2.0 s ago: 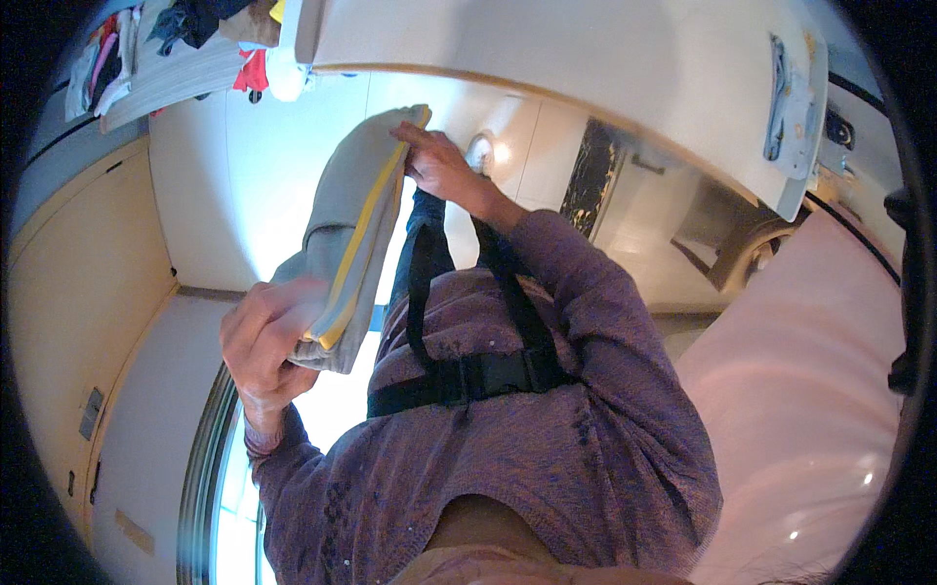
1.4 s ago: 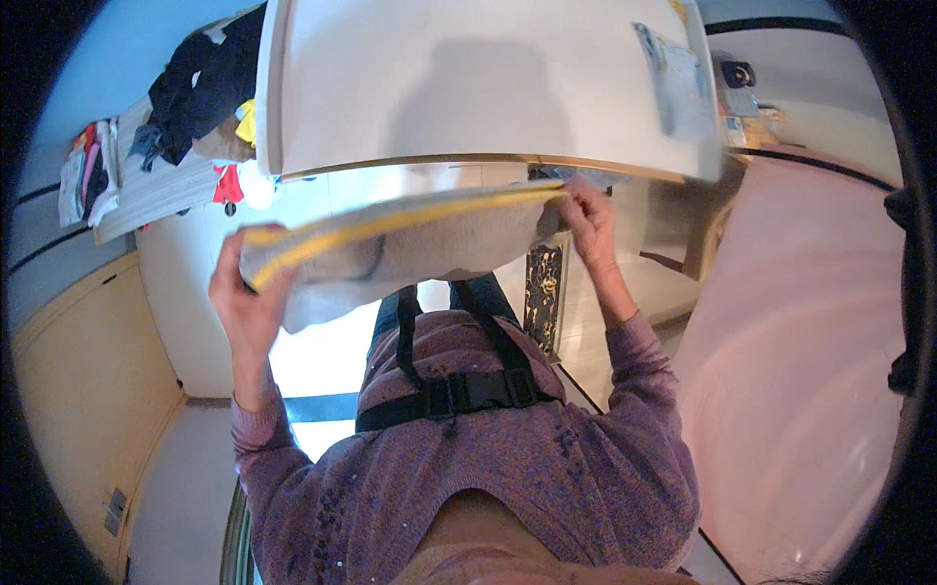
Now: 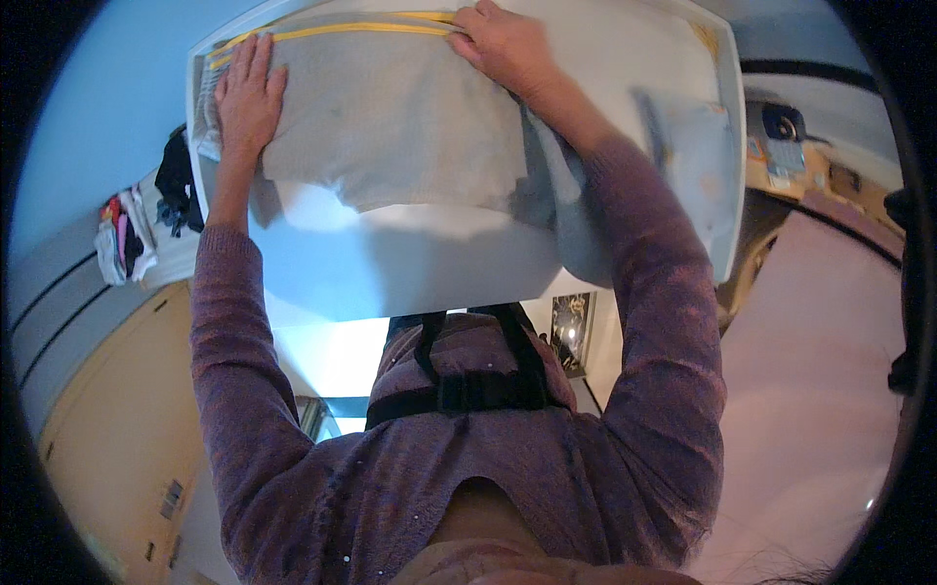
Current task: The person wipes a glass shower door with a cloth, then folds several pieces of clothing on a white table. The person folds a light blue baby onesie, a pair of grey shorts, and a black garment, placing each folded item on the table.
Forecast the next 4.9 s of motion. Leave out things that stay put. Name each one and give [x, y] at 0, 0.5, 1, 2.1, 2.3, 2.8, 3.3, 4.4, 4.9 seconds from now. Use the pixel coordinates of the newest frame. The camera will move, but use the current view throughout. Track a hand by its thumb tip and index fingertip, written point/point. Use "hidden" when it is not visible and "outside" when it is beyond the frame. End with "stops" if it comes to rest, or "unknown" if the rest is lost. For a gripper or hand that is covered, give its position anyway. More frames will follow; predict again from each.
grey pants with yellow stripes: [410, 117] [449, 125] [464, 105] [358, 186] [381, 185] [407, 201] [413, 188] stops
left hand: [278, 69]/[265, 35] [294, 54]/[279, 21] [223, 160]/[220, 142] [150, 231]/[157, 211] [177, 238]/[187, 219] [227, 158]/[230, 137] [311, 102]/[313, 90] [335, 110]/[343, 97] [327, 113]/[328, 108]
right hand: [465, 49]/[463, 27] [559, 121]/[561, 84] [394, 189]/[388, 134] [449, 198]/[449, 159] [457, 202]/[451, 165] [544, 152]/[545, 132] [532, 121]/[535, 110] [515, 131]/[521, 119] [517, 136]/[534, 127]

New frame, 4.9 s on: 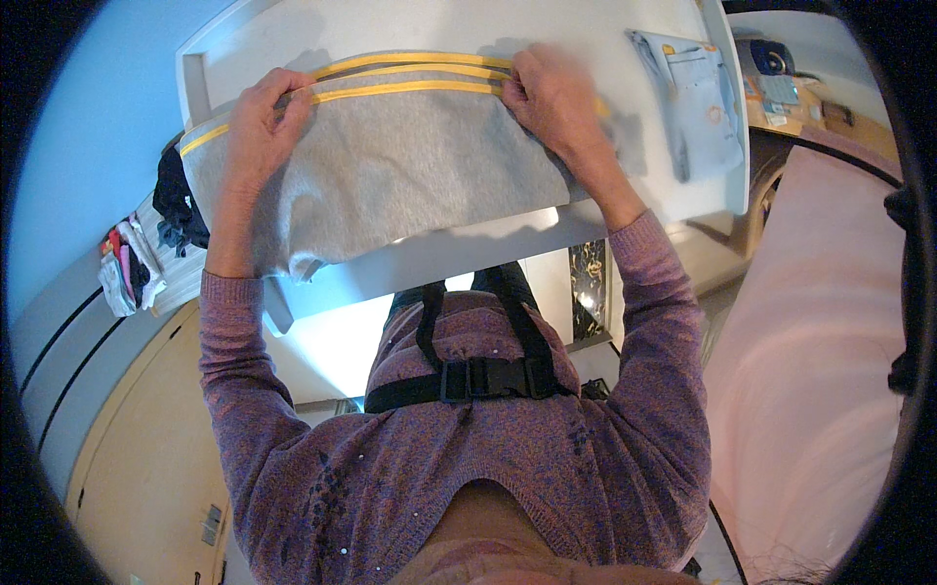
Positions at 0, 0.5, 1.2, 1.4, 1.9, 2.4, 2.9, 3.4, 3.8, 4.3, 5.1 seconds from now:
grey pants with yellow stripes: [410, 154] [410, 143] [435, 136] [438, 140] [426, 138] [407, 142] [404, 145] [415, 134] stops
left hand: [306, 90]/[306, 86] [305, 77]/[305, 68] [372, 132]/[374, 82] unknown
right hand: [503, 85]/[519, 74] [502, 58]/[517, 55] [575, 84]/[593, 86] [577, 118]/[601, 109] [560, 132]/[579, 115] [541, 147]/[556, 125] [565, 119]/[544, 115] [575, 87]/[592, 69] [520, 118]/[537, 67] [554, 104]/[557, 56] [572, 93]/[573, 46]

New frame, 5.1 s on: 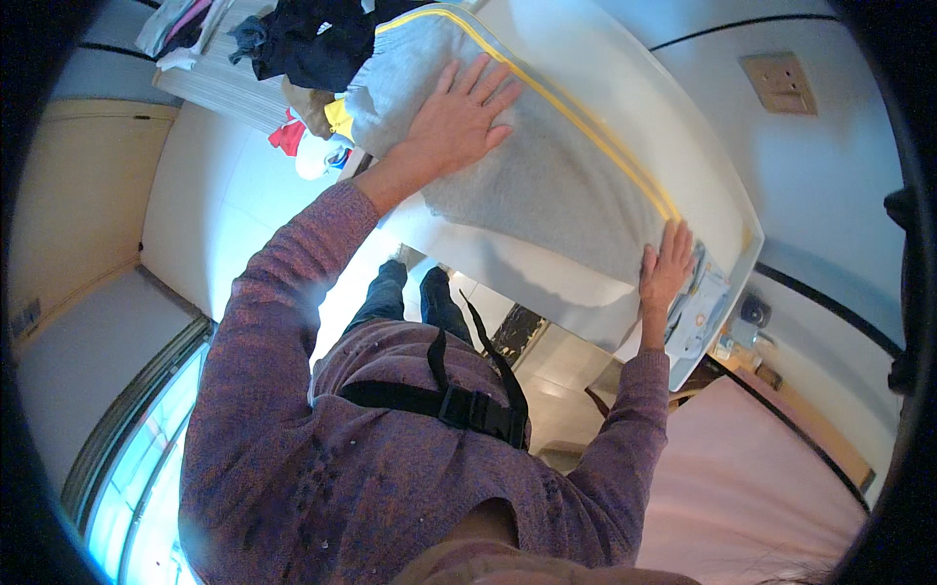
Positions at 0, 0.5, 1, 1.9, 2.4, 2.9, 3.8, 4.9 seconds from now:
grey pants with yellow stripes: [520, 175] [520, 175] [520, 175] [520, 175] [520, 175] [520, 175] [548, 176] [610, 213]
left hand: [504, 121]/[515, 79] [493, 133]/[500, 88] [489, 142]/[505, 97] [482, 132]/[491, 82] [473, 131]/[482, 105] [586, 191]/[605, 166] [625, 248]/[649, 214] [647, 257]/[662, 226]
right hand: [646, 245]/[673, 221] [640, 243]/[667, 219] [633, 235]/[664, 215] [634, 240]/[665, 216] [635, 242]/[662, 219] [633, 237]/[663, 214] [679, 273]/[666, 250] [694, 289]/[712, 282]

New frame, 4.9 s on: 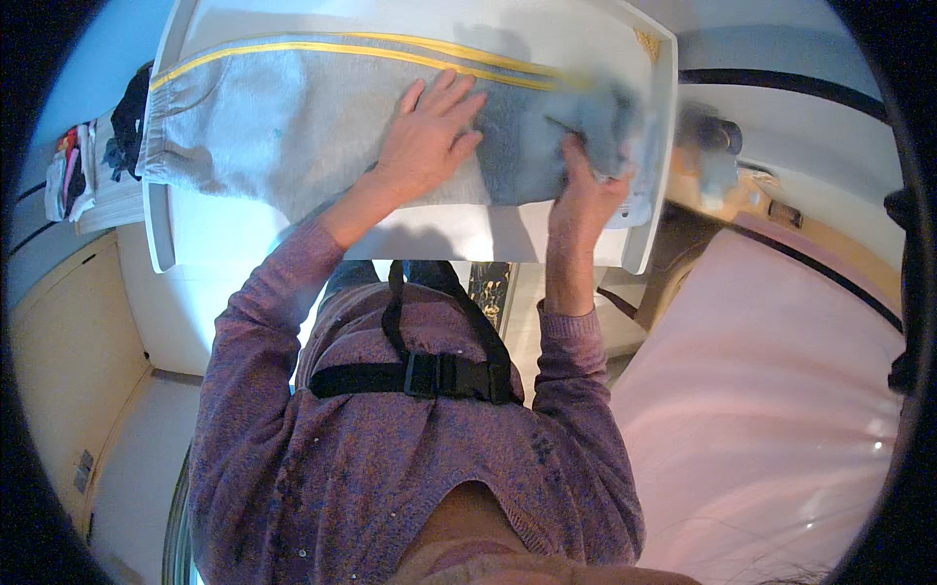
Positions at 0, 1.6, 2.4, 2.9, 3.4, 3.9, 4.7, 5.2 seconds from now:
grey pants with yellow stripes: [359, 120] [280, 120] [280, 120] [280, 120] [324, 115] [327, 117] [300, 118] [300, 118]
left hand: [480, 132]/[481, 88] [387, 133]/[396, 95] [390, 133]/[398, 92] [300, 164]/[304, 136] [331, 131]/[329, 83] [345, 137]/[329, 84] [314, 138]/[297, 79] [350, 99]/[350, 57]
right hand: [556, 137]/[586, 116] [399, 128]/[400, 90] [409, 133]/[429, 75] [366, 154]/[377, 83] [363, 137]/[380, 80] [370, 130]/[390, 89] [337, 140]/[338, 80] [377, 153]/[371, 101]

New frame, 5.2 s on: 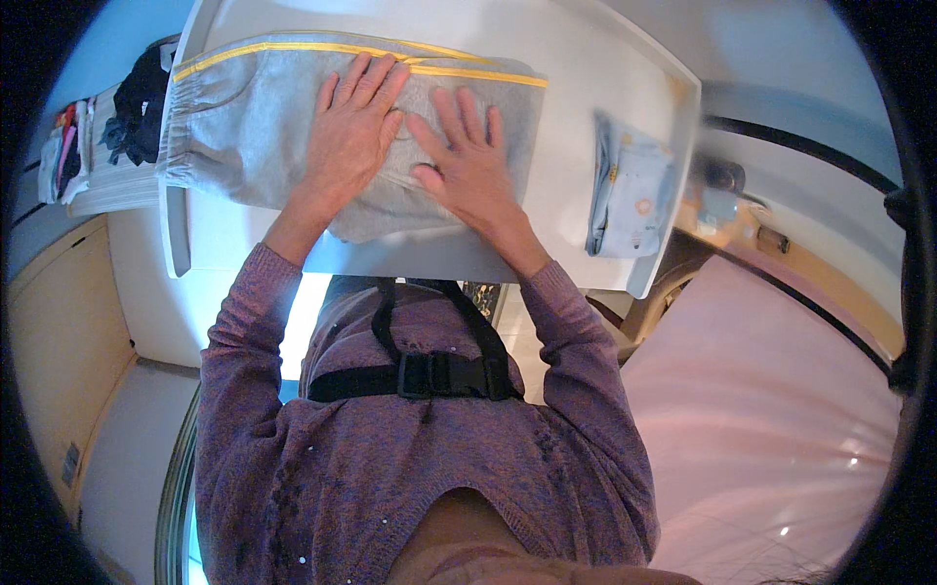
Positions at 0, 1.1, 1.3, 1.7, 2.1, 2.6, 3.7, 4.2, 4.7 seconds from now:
grey pants with yellow stripes: [300, 129] [337, 131] [338, 129] [468, 146] [468, 146] [468, 146] [433, 179] [619, 227] [624, 215]
left hand: [396, 113]/[402, 69] [205, 155]/[207, 148] [204, 124]/[202, 110] [413, 149]/[417, 104] [406, 126]/[412, 83] [426, 154]/[433, 102] [379, 150]/[348, 121] [620, 160]/[609, 124] [634, 188]/[656, 165]
right hand: [416, 170]/[416, 117] [383, 170]/[385, 113] [373, 166]/[377, 109] [387, 199]/[386, 154] [389, 189]/[405, 133] [535, 180]/[566, 144] [480, 209]/[498, 176] [613, 271]/[619, 256] [618, 251]/[616, 243]

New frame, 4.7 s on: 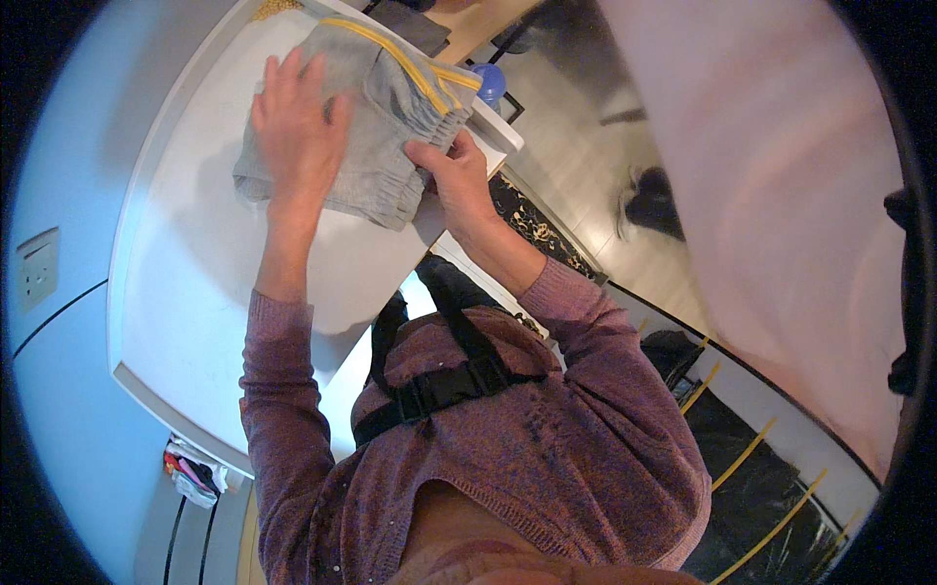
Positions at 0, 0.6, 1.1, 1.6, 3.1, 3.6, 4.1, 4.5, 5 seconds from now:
grey pants with yellow stripes: [363, 124] [322, 143] stops
black garment: [172, 433] [172, 433] [172, 433] [172, 433] hidden hidden [317, 560] [363, 575] [352, 499]
left hand: [344, 93]/[320, 58] [372, 98]/[351, 54] [310, 189]/[260, 165] [305, 364]/[276, 345] unknown
right hand: [411, 145]/[419, 129] [337, 159]/[341, 83] [375, 147]/[351, 103] [246, 311]/[219, 297] [232, 345]/[199, 337] [218, 332]/[190, 330] [372, 476]/[376, 459] [328, 521]/[330, 522] [348, 535]/[339, 529]

